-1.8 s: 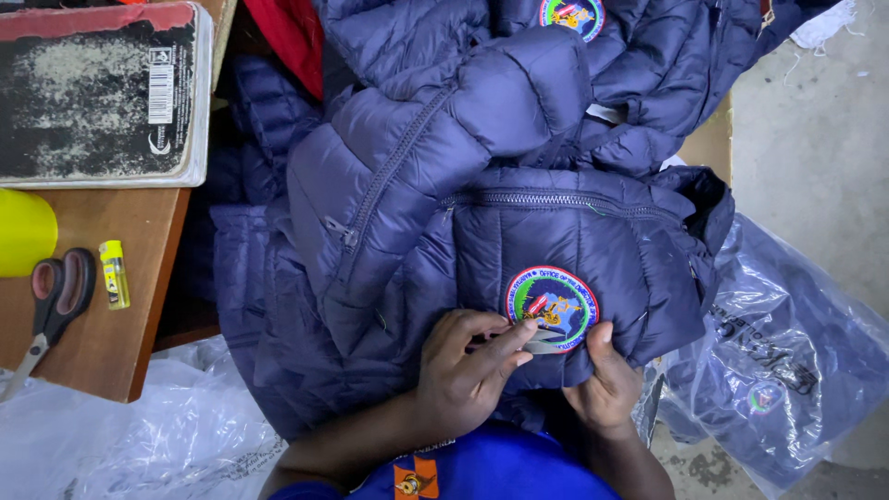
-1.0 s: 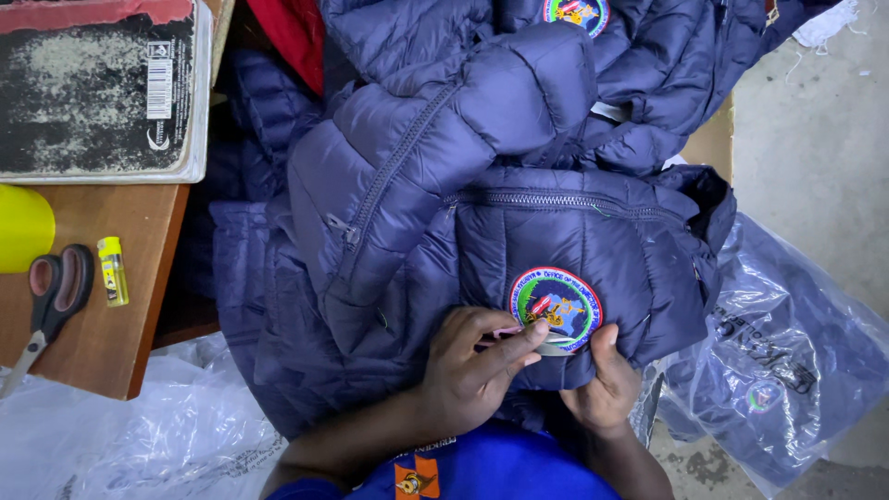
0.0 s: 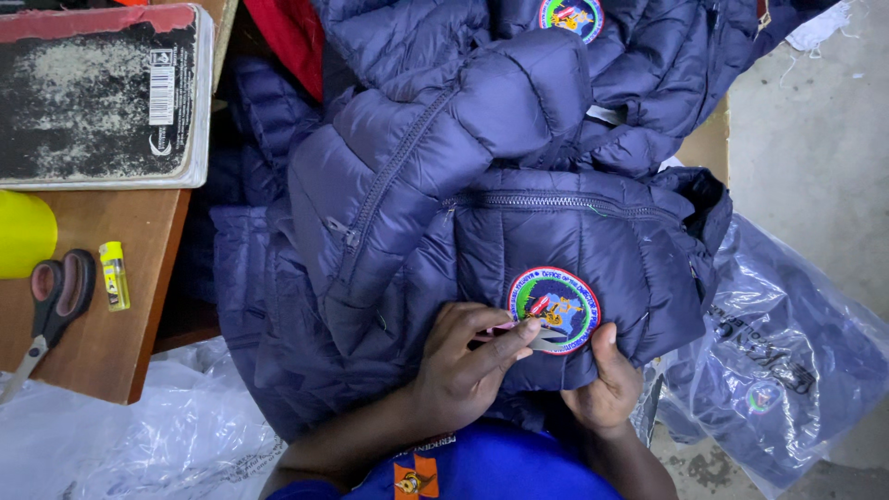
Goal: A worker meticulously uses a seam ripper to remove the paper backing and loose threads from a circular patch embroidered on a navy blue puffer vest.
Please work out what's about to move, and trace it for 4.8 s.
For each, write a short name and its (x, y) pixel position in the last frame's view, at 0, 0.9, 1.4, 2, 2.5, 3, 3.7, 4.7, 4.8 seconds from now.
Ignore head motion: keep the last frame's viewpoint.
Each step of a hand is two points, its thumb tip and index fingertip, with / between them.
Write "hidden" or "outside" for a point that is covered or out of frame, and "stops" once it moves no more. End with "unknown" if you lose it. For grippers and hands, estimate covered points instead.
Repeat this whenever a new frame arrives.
right hand: (611, 324)/(575, 296) (610, 325)/(562, 302) (606, 327)/(558, 303) (609, 328)/(566, 306) (611, 327)/(564, 304) (606, 326)/(564, 306) (604, 322)/(559, 299) (604, 326)/(590, 299) (604, 326)/(592, 296)

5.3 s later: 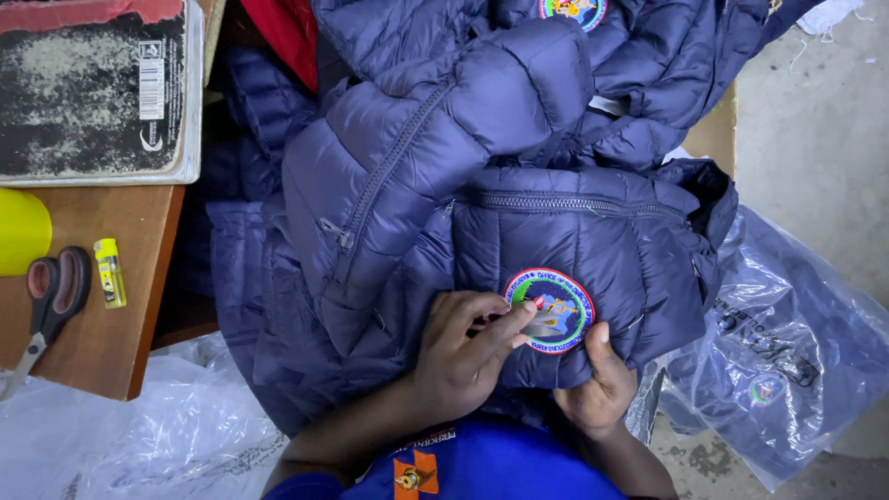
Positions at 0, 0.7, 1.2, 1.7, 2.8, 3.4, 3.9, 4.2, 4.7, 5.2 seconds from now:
pink-handled thread snips: (517, 324) (510, 320) (519, 321) (521, 319) (507, 307) (502, 332) (508, 337) (512, 337) (510, 338) (498, 332)
left hand: (525, 333)/(531, 306) (509, 335)/(520, 307) (526, 322)/(532, 310) (527, 331)/(543, 313) (511, 318)/(519, 295) (506, 344)/(504, 321) (513, 357)/(507, 323) (514, 352)/(513, 317) (517, 348)/(520, 323) (507, 343)/(505, 317)
right hand: (602, 325)/(588, 288) (607, 325)/(584, 296) (598, 327)/(582, 297) (603, 328)/(586, 299) (609, 323)/(558, 289) (622, 324)/(584, 308) (621, 323)/(590, 300) (619, 325)/(590, 299) (601, 332)/(583, 309) (609, 326)/(583, 307)

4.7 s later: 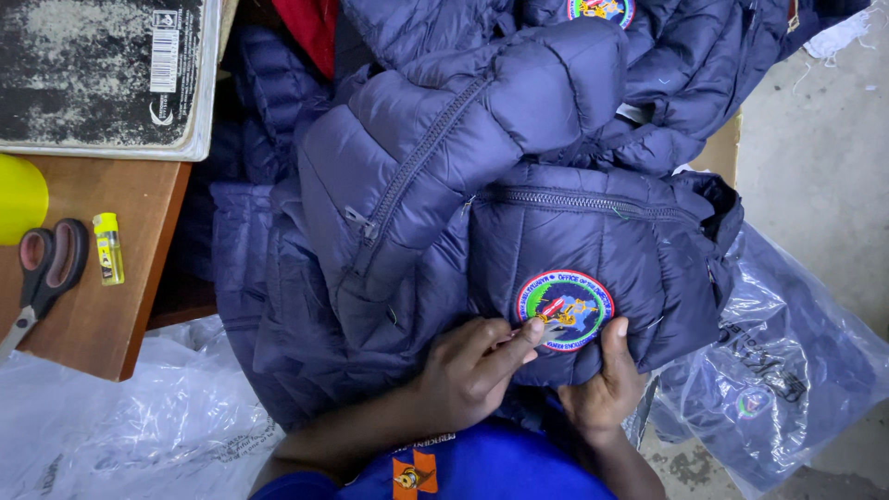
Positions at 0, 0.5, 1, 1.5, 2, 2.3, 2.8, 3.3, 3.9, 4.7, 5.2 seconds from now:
pink-handled thread snips: (525, 339) (512, 332) (513, 335) (518, 331) (500, 313) stops
left hand: (530, 349)/(538, 324) (520, 343)/(522, 317) (518, 338)/(525, 320) (519, 339)/(525, 314) (489, 316)/(517, 306) (496, 321)/(521, 310) (503, 326)/(524, 313) (497, 316)/(523, 317) (500, 316)/(526, 305) (507, 318)/(525, 298) (500, 320)/(524, 307)
right hand: (611, 337)/(593, 313) (619, 332)/(593, 311) (625, 328)/(589, 297) (626, 331)/(590, 305) (631, 318)/(592, 287) (634, 319)/(613, 293) (632, 319)/(604, 284) (621, 319)/(603, 277) (618, 321)/(614, 271) (612, 320)/(604, 279) (615, 319)/(598, 276)

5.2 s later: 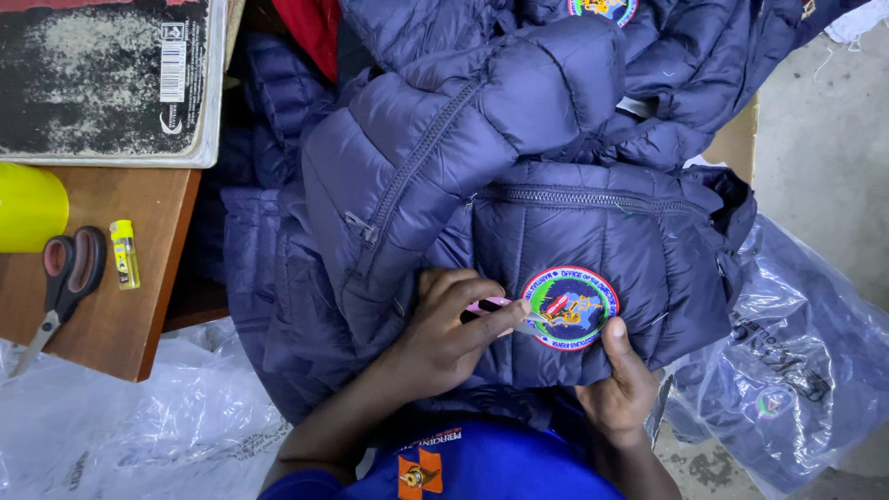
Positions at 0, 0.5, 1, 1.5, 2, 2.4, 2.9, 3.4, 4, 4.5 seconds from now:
pink-handled thread snips: (504, 314) (504, 310) (507, 311) (504, 309) (596, 433) (552, 433) (509, 433) (509, 324) (506, 328) (511, 335)
left hand: (500, 320)/(524, 308) (507, 318)/(523, 302) (499, 313)/(526, 308) (503, 318)/(517, 292) (574, 413)/(614, 402) (524, 304)/(560, 263) (521, 408)/(557, 384) (516, 338)/(531, 306) (509, 335)/(522, 311) (510, 347)/(523, 317)
right hand: (619, 319)/(601, 275) (621, 321)/(620, 280) (615, 320)/(598, 281) (617, 323)/(611, 279) (641, 325)/(596, 291) (601, 327)/(585, 309) (667, 313)/(608, 271) (571, 370)/(579, 335) (562, 359)/(578, 334) (560, 360)/(578, 334)

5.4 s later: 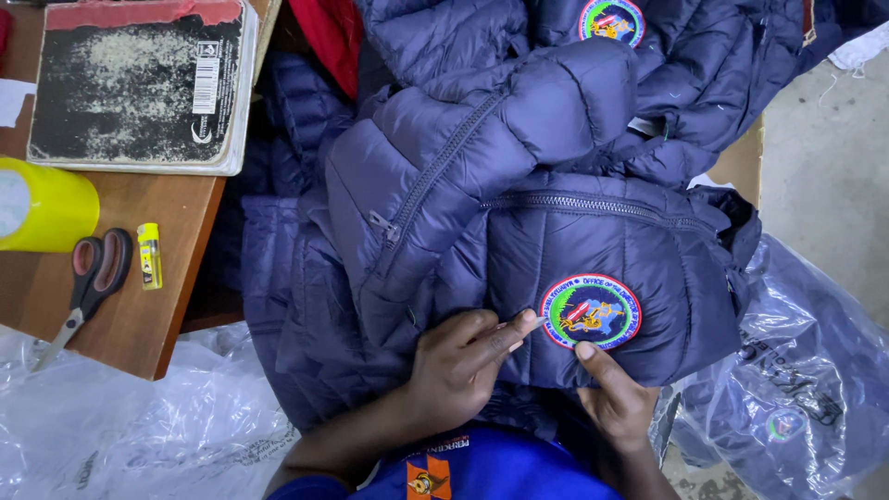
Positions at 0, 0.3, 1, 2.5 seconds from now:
left hand: (509, 339)/(531, 317) (511, 340)/(529, 316) (511, 338)/(534, 315) (528, 347)/(539, 319)

